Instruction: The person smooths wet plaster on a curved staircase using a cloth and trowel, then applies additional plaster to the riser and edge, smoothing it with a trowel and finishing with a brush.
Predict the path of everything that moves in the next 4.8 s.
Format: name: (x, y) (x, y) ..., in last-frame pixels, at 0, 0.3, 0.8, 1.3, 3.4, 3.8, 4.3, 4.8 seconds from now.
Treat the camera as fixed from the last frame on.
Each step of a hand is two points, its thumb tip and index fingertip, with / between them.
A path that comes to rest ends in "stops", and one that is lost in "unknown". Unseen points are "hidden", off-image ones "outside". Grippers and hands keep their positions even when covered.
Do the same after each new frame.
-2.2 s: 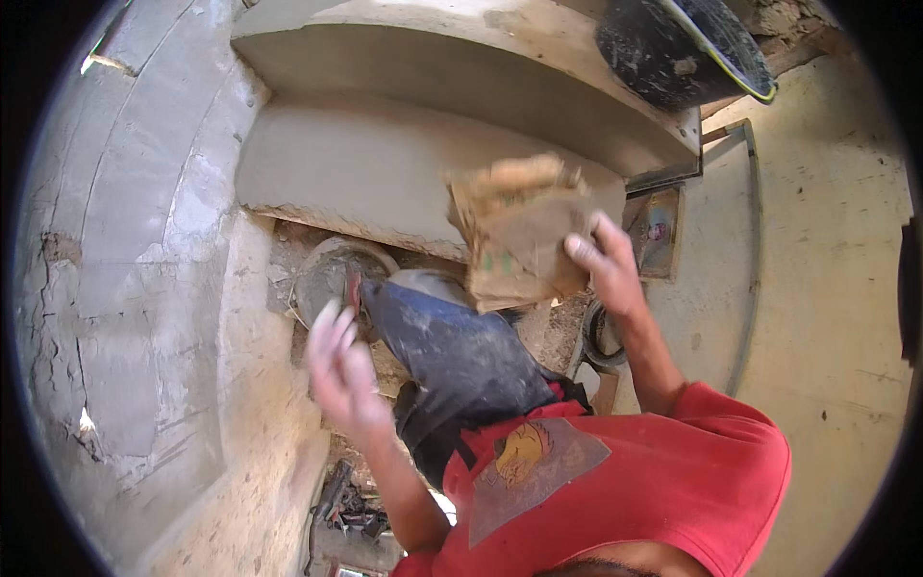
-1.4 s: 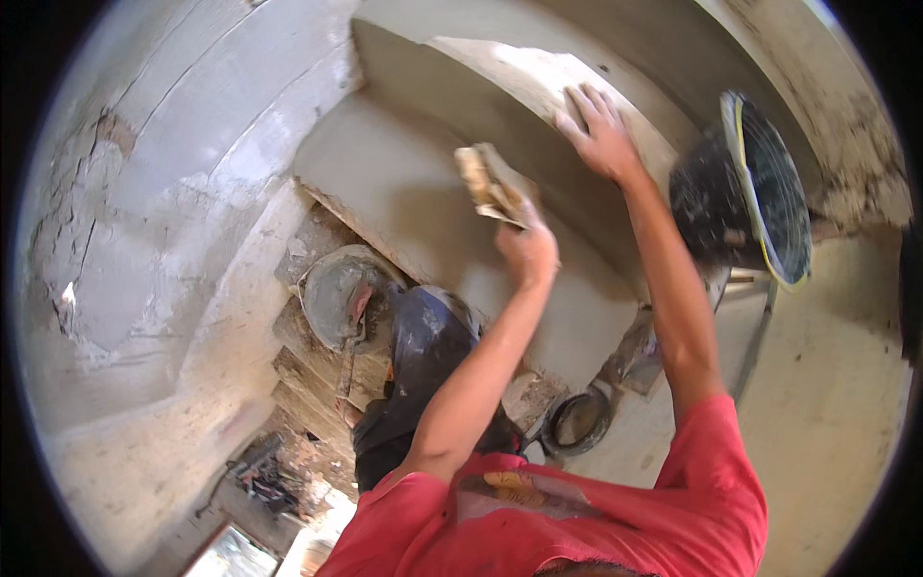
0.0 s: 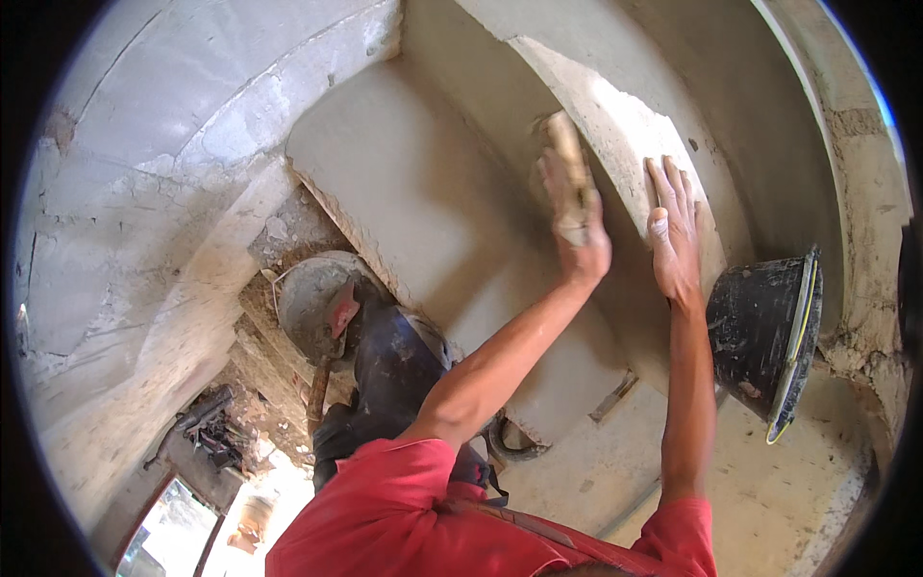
folded brown paper-like cloth: (564, 162) (551, 149) (461, 77) (544, 160) (429, 54) (557, 225) (504, 102) (496, 112)
left hand: (577, 158)/(544, 127) (577, 147)/(530, 116) (515, 91)/(480, 69) (556, 162)/(531, 131) (465, 85)/(451, 63) (553, 249)/(532, 223) (520, 138)/(499, 110) (510, 116)/(487, 94)
right hand: (654, 213)/(655, 165) (582, 137)/(598, 99) (588, 58)/(552, 38) (588, 63)/(554, 47) unknown

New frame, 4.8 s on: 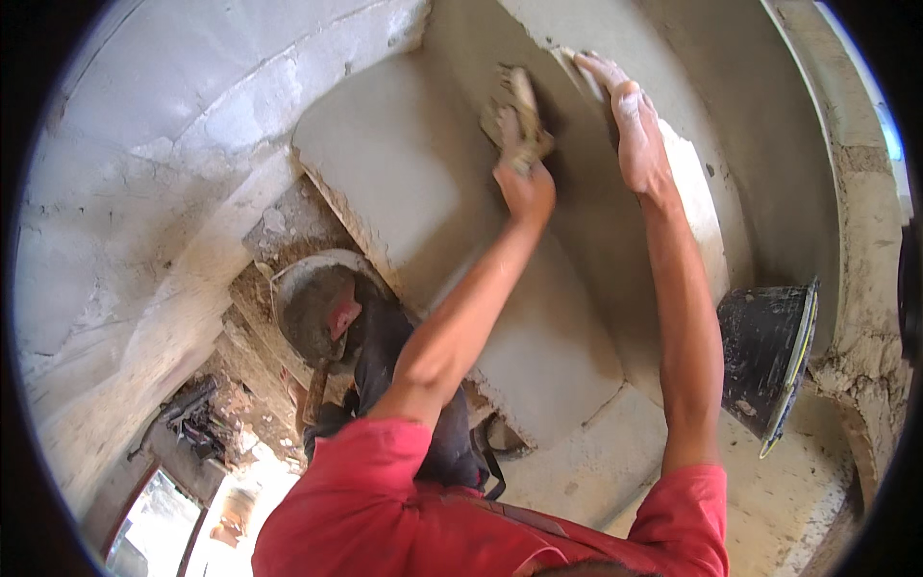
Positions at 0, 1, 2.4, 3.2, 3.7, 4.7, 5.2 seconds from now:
folded brown paper-like cloth: (518, 118) (545, 96) (595, 200) (596, 230) (584, 216) (555, 313) (539, 332)
left hand: (532, 124)/(510, 98) (522, 87)/(512, 71) (594, 216)/(572, 179) (601, 239)/(581, 207) (612, 252)/(582, 222) (560, 323)/(551, 298) (547, 350)/(540, 312)
right hand: (625, 87)/(586, 59) (632, 84)/(588, 58) (627, 66)/(588, 55) (638, 60)/(596, 47) (597, 72)/(572, 54) (614, 58)/(597, 40) (573, 431)/(558, 351)

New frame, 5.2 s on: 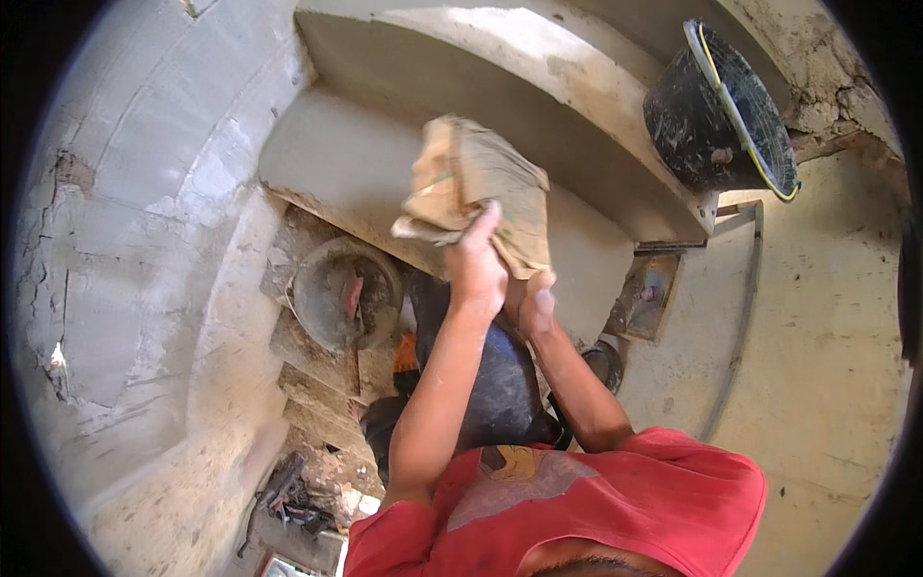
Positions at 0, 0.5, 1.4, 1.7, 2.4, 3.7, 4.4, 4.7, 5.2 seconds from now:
folded brown paper-like cloth: (479, 195) (641, 220) (597, 142) (610, 171) (578, 157) (537, 134) (606, 163) (545, 156) (497, 111)
left hand: (490, 203)/(476, 184) (452, 176)/(432, 144) (436, 167)/(416, 132) unknown
right hand: (558, 263)/(518, 213) (611, 232)/(644, 205) (572, 150)/(567, 119) (585, 171)/(580, 137) (558, 169)/(547, 139) (513, 148)/(501, 124) (587, 167)/(579, 141) (518, 178)/(502, 155) (487, 143)/(479, 124)

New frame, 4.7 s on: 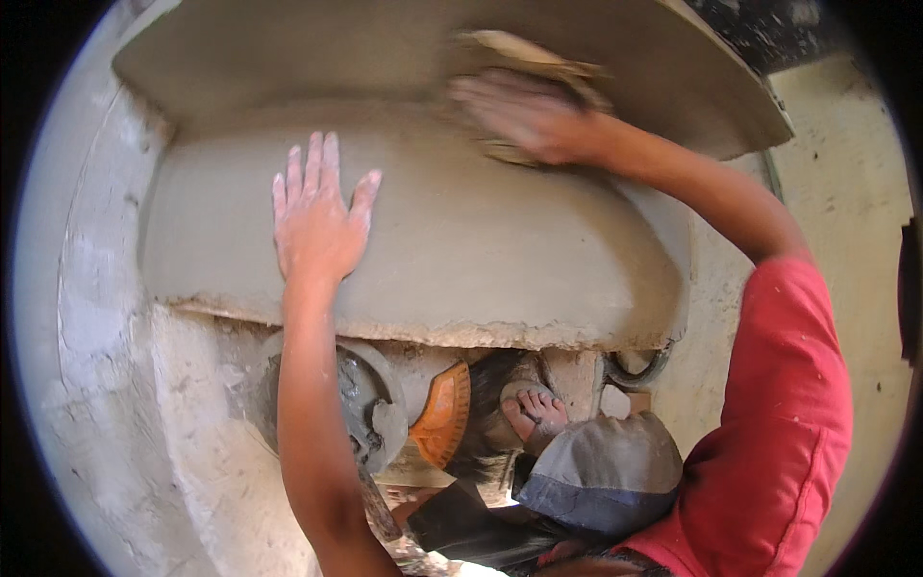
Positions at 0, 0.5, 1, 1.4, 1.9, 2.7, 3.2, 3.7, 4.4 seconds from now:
folded brown paper-like cloth: (528, 89) (426, 57) (624, 100) (630, 104) (671, 147) (647, 129) (676, 130) (689, 116) (686, 145)
left hand: (369, 177)/(324, 136) (364, 178)/(325, 135) (411, 164)/(371, 116) (462, 149)/(418, 89) (469, 150)/(423, 93) (469, 154)/(424, 104) (475, 161)/(442, 109) (487, 172)/(462, 115) (478, 177)/(457, 116)
right hand: (499, 138)/(461, 111) (430, 109)/(407, 84) (615, 138)/(592, 111) (624, 139)/(605, 114) (641, 161)/(627, 137) (627, 156)/(610, 138) (651, 147)/(631, 128) (652, 131)/(634, 111) (667, 160)/(660, 143)

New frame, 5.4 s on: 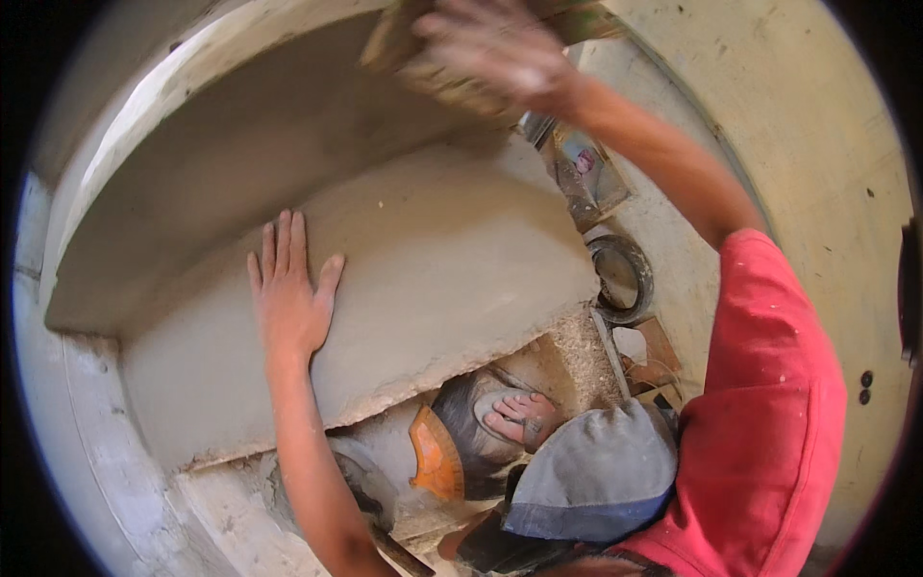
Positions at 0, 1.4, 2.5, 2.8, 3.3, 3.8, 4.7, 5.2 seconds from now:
folded brown paper-like cloth: (476, 43) (521, 107) (430, 100) (449, 108) (518, 98) (511, 41) (245, 87) (188, 143)
left hand: (334, 261)/(293, 215) (339, 265)/(299, 218) (335, 249)/(291, 213) (312, 256)/(268, 225) (315, 257)/(267, 227) unknown
right hand: (492, 77)/(469, 62) (509, 142)/(505, 134) (414, 146)/(406, 139) (437, 153)/(424, 144) (508, 126)/(486, 119) (478, 88)/(466, 74) (276, 134)/(260, 122) (214, 179)/(193, 176)

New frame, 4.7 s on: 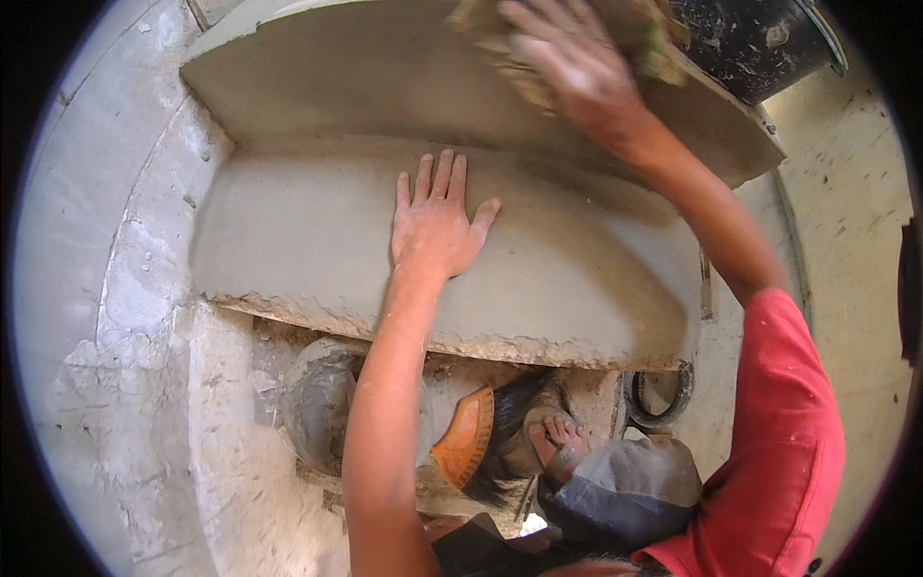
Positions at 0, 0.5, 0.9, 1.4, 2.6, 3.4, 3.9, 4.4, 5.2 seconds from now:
folded brown paper-like cloth: (565, 40) (476, 36) (470, 19) (388, 28) (376, 68) (270, 82) (265, 84) (260, 92) (309, 97)
left hand: (490, 202)/(454, 155) (482, 196)/(444, 154) (455, 193)/(413, 156) (452, 193)/(409, 157) unknown
right hand: (562, 90)/(560, 73) (474, 80)/(460, 63) (437, 75)/(425, 56) (382, 65)/(361, 49) (358, 107)/(343, 100) (257, 107)/(240, 99) (259, 112)/(246, 101) (268, 112)/(259, 102) (317, 134)/(303, 128)

